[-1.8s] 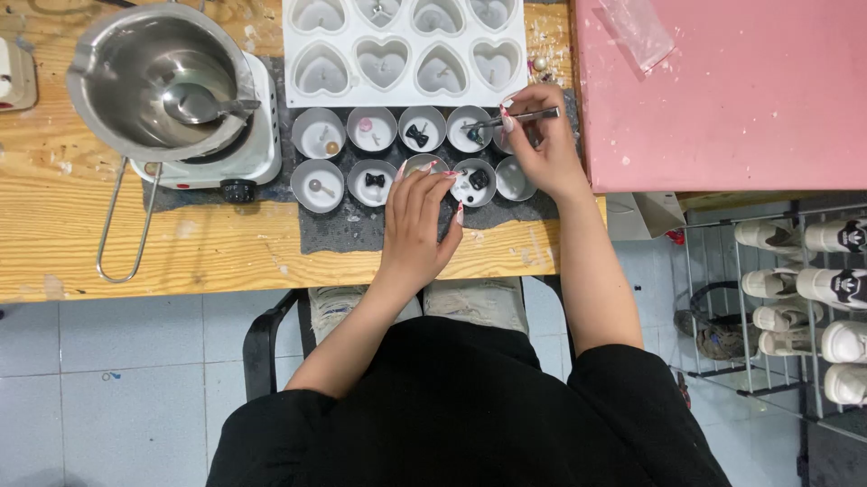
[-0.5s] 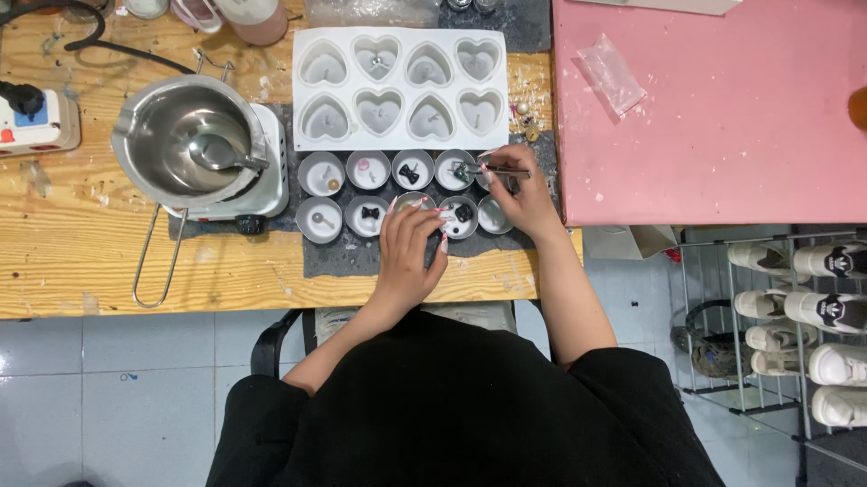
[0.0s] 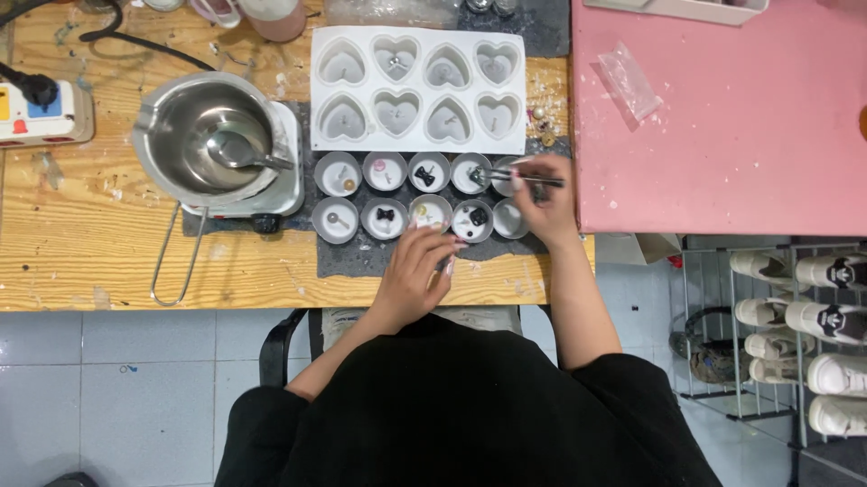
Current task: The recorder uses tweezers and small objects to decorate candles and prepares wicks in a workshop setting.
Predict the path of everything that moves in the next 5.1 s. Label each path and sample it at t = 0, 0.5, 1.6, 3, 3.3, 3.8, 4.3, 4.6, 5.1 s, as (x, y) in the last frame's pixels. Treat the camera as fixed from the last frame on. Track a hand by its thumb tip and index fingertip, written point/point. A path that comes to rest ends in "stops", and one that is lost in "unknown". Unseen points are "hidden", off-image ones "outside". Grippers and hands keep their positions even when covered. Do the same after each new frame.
metal tweezers: (523, 177) (446, 177) (423, 170) (365, 209) (363, 204) (386, 182) (420, 218) (419, 220) (431, 205)
left hand: (447, 270)/(454, 246) (406, 269)/(408, 250) (403, 270)/(408, 253) (400, 270)/(403, 254) (401, 271)/(404, 254) (401, 269)/(403, 255) (401, 273)/(405, 269) stops
right hand: (515, 180)/(531, 164) (446, 186)/(436, 167) (433, 174)/(426, 163) (373, 217)/(361, 213) (373, 209)/(361, 201) (388, 193)/(388, 174) (427, 227)/(416, 218) (422, 227)/(413, 217) (431, 209)/(435, 194)

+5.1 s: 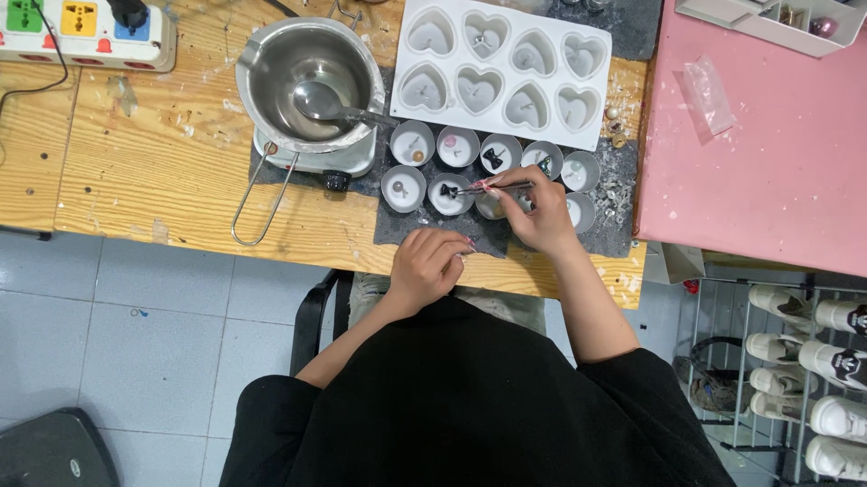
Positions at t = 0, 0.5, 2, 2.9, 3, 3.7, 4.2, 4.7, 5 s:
metal tweezers: (497, 188) (534, 180) (503, 192) (441, 190) (439, 189) (467, 175) (486, 203) (494, 192) (525, 193)
right hand: (496, 193)/(504, 178) (532, 186)/(547, 173) (496, 196)/(511, 183) (447, 196)/(449, 183) (443, 195)/(446, 183) (462, 179)/(473, 165) (484, 214)/(488, 201) (494, 197)/(501, 185) (522, 198)/(533, 185)

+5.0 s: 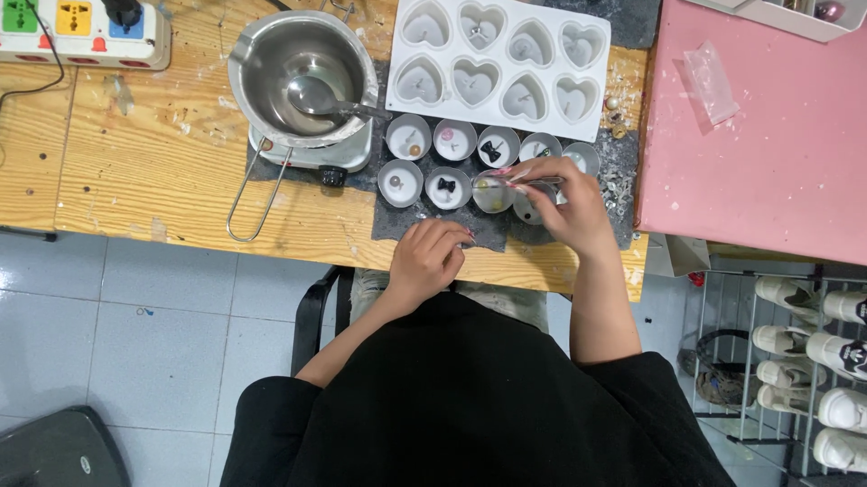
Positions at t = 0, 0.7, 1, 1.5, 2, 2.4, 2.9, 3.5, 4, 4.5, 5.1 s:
metal tweezers: (523, 181) (589, 207) (567, 207) (576, 207) (587, 207) (646, 212) (613, 215) (628, 197) (615, 167) (612, 158) (586, 145)
left hand: (457, 245)/(464, 239) (467, 245)/(477, 229) (495, 251)/(513, 226) (503, 244)/(520, 220) stops
right hand: (520, 186)/(531, 172) (587, 214)/(603, 202) (568, 213)/(582, 205) (570, 213)/(586, 203) (584, 210)/(601, 203) (638, 215)/(662, 208) (616, 221)/(633, 212) (623, 199)/(645, 191) (614, 168)/(633, 162) (609, 161)/(628, 152) (584, 148)/(602, 138)

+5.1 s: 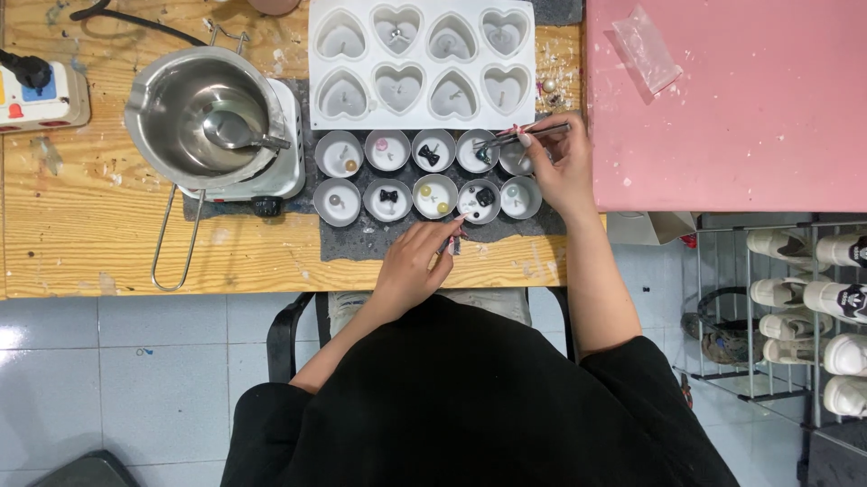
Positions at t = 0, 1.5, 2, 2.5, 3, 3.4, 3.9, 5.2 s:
metal tweezers: (526, 135) (524, 137) (527, 143) (526, 104) (491, 77) stops
left hand: (449, 250)/(462, 216) (449, 252)/(462, 220) (448, 250)/(461, 219) (446, 246)/(458, 220) (443, 151)/(443, 120) stops
right hand: (524, 138)/(541, 126) (522, 142)/(541, 130) (524, 147)/(543, 135) (528, 107)/(546, 98) (491, 76)/(507, 70) (495, 77)/(510, 72) (491, 82)/(505, 76) (501, 82)/(511, 72)

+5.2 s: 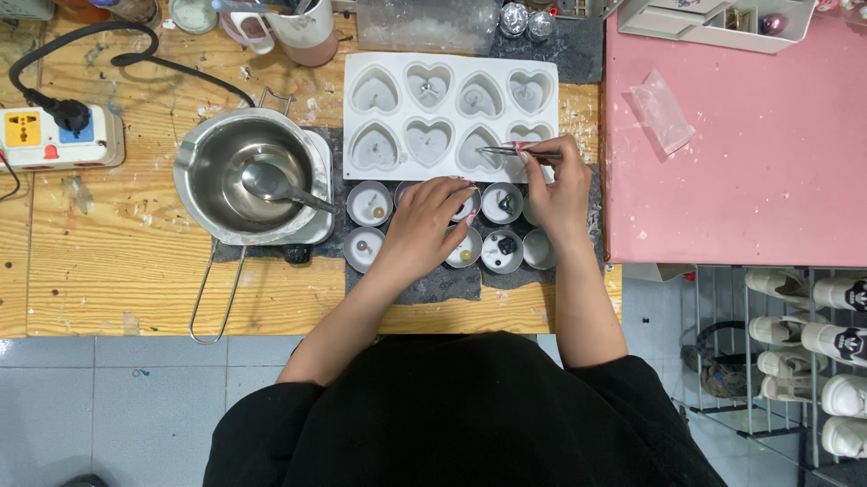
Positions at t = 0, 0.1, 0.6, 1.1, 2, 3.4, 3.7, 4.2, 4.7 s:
metal tweezers: (520, 153) (519, 153) (519, 155) (517, 156) (525, 110) (525, 81) (492, 76) (391, 88) (402, 65)
right hand: (527, 155)/(539, 148) (522, 153)/(535, 148) (527, 157)/(536, 150) (521, 156)/(531, 151) (533, 114)/(547, 102) (528, 84)/(545, 73) (501, 80)/(515, 66) (402, 94)/(399, 80) (403, 65)/(414, 52)

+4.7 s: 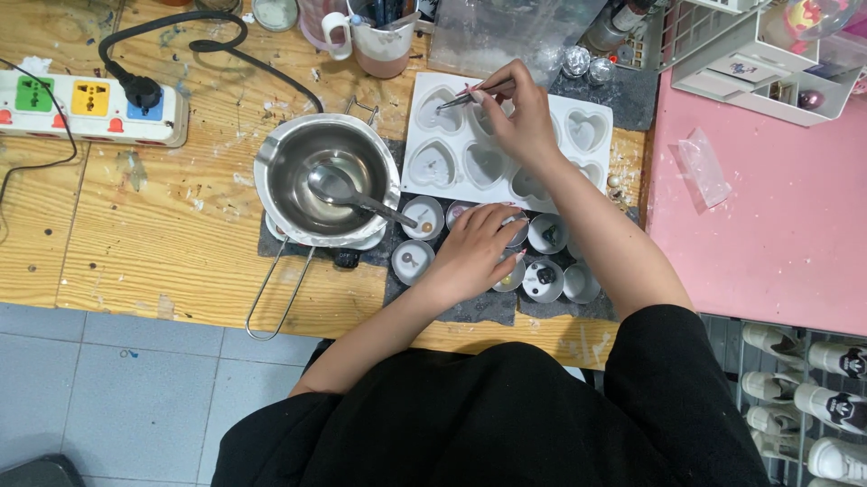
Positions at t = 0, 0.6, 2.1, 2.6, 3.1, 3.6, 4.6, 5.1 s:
metal tweezers: (477, 95) (518, 89) (621, 198) (623, 191) (628, 152) (624, 140) (574, 144) (582, 126)
right hand: (478, 95)/(492, 85) (520, 91)/(540, 79) (625, 201)/(640, 199) (628, 195)/(644, 192) (632, 156)/(647, 153) (629, 141)/(644, 140) (583, 151)/(595, 141) (586, 127)/(599, 123)

